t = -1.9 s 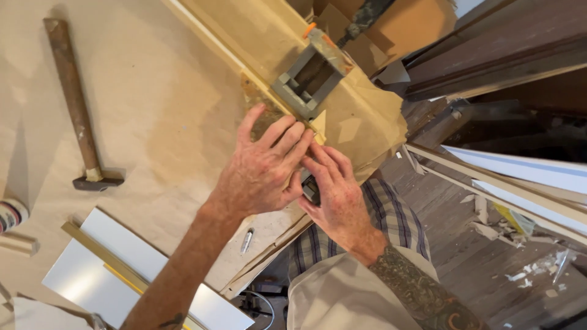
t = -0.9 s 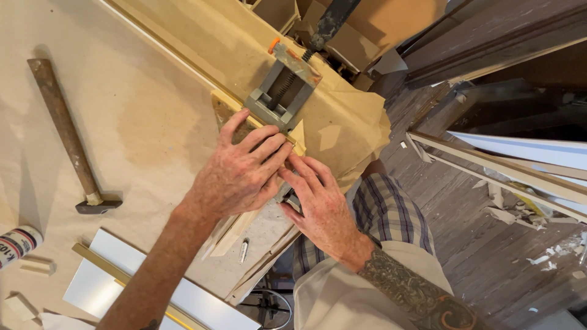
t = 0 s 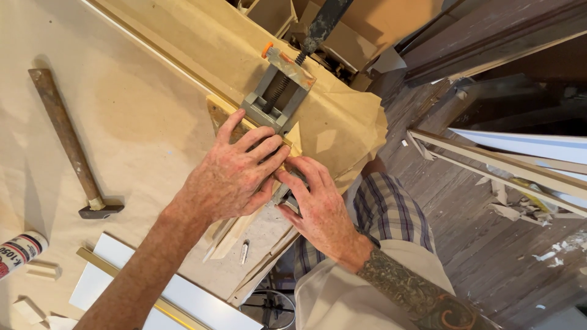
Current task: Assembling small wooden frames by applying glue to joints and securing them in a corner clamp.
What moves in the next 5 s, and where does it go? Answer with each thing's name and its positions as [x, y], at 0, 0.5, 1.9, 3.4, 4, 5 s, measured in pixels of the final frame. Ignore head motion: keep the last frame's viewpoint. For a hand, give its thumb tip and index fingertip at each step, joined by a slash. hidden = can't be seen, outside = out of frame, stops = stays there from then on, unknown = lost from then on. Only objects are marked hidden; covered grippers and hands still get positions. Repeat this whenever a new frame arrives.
black clamp screw handle: hidden [350, 230] [338, 227] [368, 233] stops
short mitred frame moulding: [222, 236] [222, 231] [220, 230] [242, 222] stops
pale mitred wooden spacer strip: [238, 231] [239, 223] [233, 227] [251, 234] stops
left hand: [272, 174]/[283, 150] [271, 176]/[281, 151] [266, 176]/[278, 153] [316, 171]/[281, 143] [293, 180]/[241, 157] [213, 315]/[216, 246]
right hand: [276, 207]/[280, 173] [350, 241]/[347, 220] [335, 236]/[334, 234] [357, 181]/[353, 181] [303, 175]/[296, 120] [312, 282]/[287, 234]

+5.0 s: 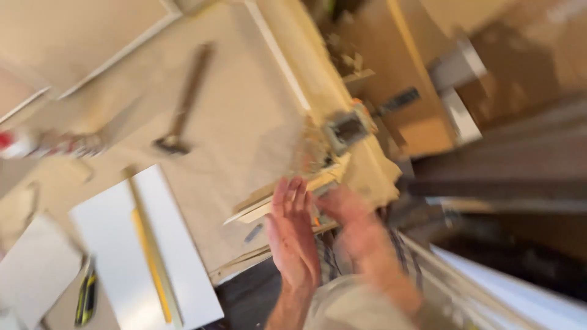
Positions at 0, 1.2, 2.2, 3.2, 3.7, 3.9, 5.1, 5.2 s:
small grey strip of nails: [253, 233] [253, 233] [264, 246] outside outside outside [277, 238] [277, 235]
left hand: [266, 218]/[283, 183] outside [272, 249]/[269, 240] outside outside outside [286, 237]/[284, 231] [282, 227]/[278, 222]
right hand: [334, 233]/[324, 202] outside [303, 262]/[290, 253] [343, 304]/[360, 310] outside outside [321, 229]/[322, 232] [318, 232]/[316, 236]

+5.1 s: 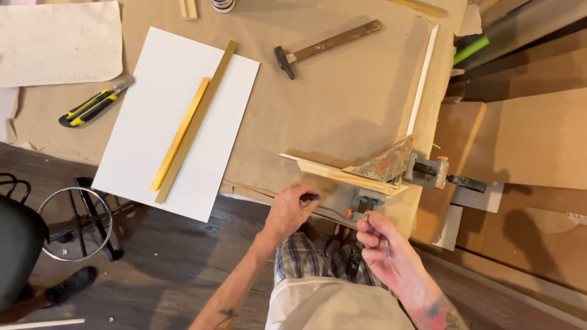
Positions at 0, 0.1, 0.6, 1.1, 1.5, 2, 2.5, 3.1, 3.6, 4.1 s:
small grey strip of nails: [310, 197] [310, 194] [308, 182] stops
left hand: [319, 202]/[318, 196] [312, 193]/[312, 187] [349, 223]/[351, 215] [487, 297]/[469, 283] [527, 323]/[505, 320] [397, 322]/outside [460, 281]/[458, 278] [400, 201]/[400, 196] [395, 178]/[395, 185] [395, 179]/[395, 184]
right hand: [372, 216]/[370, 219] [374, 216]/[371, 218] [383, 225]/[377, 222] [427, 249]/[444, 270] [465, 286]/[462, 297] [468, 287]/[463, 296] [455, 276]/[450, 272] [419, 187]/[413, 183] [406, 179]/[404, 176] [405, 179]/[403, 177]

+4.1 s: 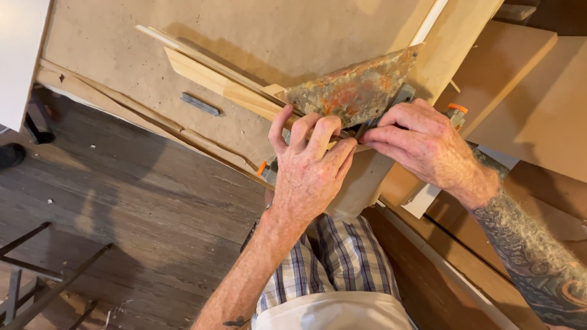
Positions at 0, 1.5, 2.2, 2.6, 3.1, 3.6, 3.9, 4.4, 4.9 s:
wooden-handled hammer: hidden hidden hidden hidden [446, 213] [395, 218] [398, 221] [399, 219] [410, 220]
left hand: [348, 138]/[344, 148] [348, 137]/[345, 152] [357, 147]/[360, 141] [356, 159]/[360, 145] [356, 145]/[355, 139] [351, 145]/[350, 146] [351, 143]/[348, 146] [341, 142]/[345, 148] [343, 141]/[342, 150]
right hand: [369, 140]/[367, 136] [366, 139]/[366, 136] outside unknown

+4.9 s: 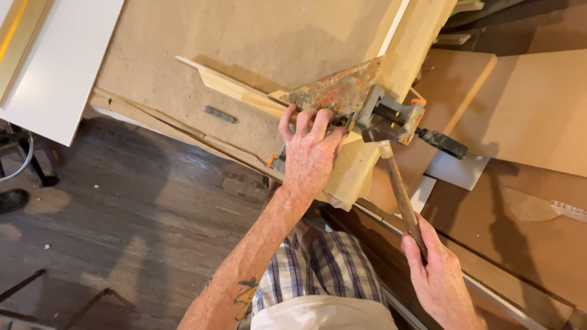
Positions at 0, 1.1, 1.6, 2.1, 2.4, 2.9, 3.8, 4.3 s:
wooden-handled hammer: [400, 192] [387, 186] [406, 187] [414, 187] [417, 191] [392, 184] [446, 100] outside
black clamp screw handle: hidden [266, 225] [266, 225] [266, 225] [266, 225] [266, 225] [277, 209] [282, 203]
left hand: [337, 132]/[338, 138] [338, 143]/[346, 76] [336, 142]/[344, 78] [336, 143]/[345, 77] [338, 145]/[346, 76] [338, 143]/[347, 77] [344, 152]/[334, 75] [294, 199]/[268, 181]
right hand: [408, 243]/[411, 217] [397, 236]/[390, 227] [405, 239]/[396, 230] [402, 236]/[395, 229] [405, 236]/[399, 228] [397, 230]/[391, 226] [451, 174]/[432, 187] outside

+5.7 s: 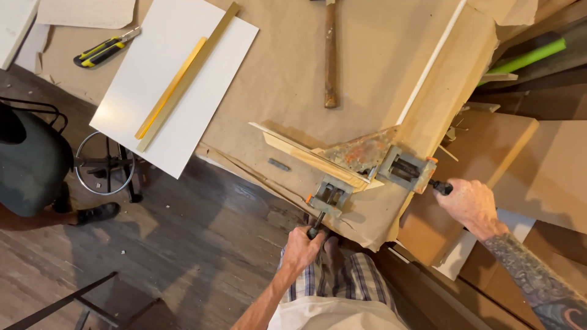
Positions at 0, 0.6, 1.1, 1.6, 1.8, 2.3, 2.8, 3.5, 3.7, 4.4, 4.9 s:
paint-stained trapezoid block: [361, 152] [361, 152] [361, 152] [361, 152] [361, 152] [361, 152] [361, 152] [367, 153] [370, 150] [340, 117] [333, 116]
black clamp screw handle: [312, 233] [306, 244] [307, 243] [303, 249] [302, 247] [302, 248] [306, 237] stops
black clamp screw handle: [448, 189] [454, 197] [457, 202] [457, 202] [452, 202] [457, 207] [457, 201] [458, 201] [458, 200] [454, 196] [454, 196]
long mitred frame moulding: [422, 81] [422, 81] [422, 81] [422, 81] [422, 81] [422, 81] [422, 81] [422, 81] [422, 81] [422, 81] [411, 95]
left hand: [321, 236]/[313, 246] [322, 239]/[312, 232] [303, 247]/[309, 256] [312, 256]/[292, 242] [307, 255]/[295, 248] [306, 252]/[298, 249] [312, 223]/[297, 212] [363, 177]/[355, 129] [366, 175]/[360, 127] [338, 140]/[333, 102] [337, 163]/[325, 161]
right hand: [442, 190]/[454, 203] [448, 189]/[451, 187] [465, 198]/[456, 202] [475, 192]/[452, 216] [466, 201]/[452, 210] [475, 200]/[455, 212] [463, 216]/[477, 194] [477, 215]/[483, 200] [476, 213]/[479, 200] [448, 149]/[448, 136] [405, 118]/[397, 118]

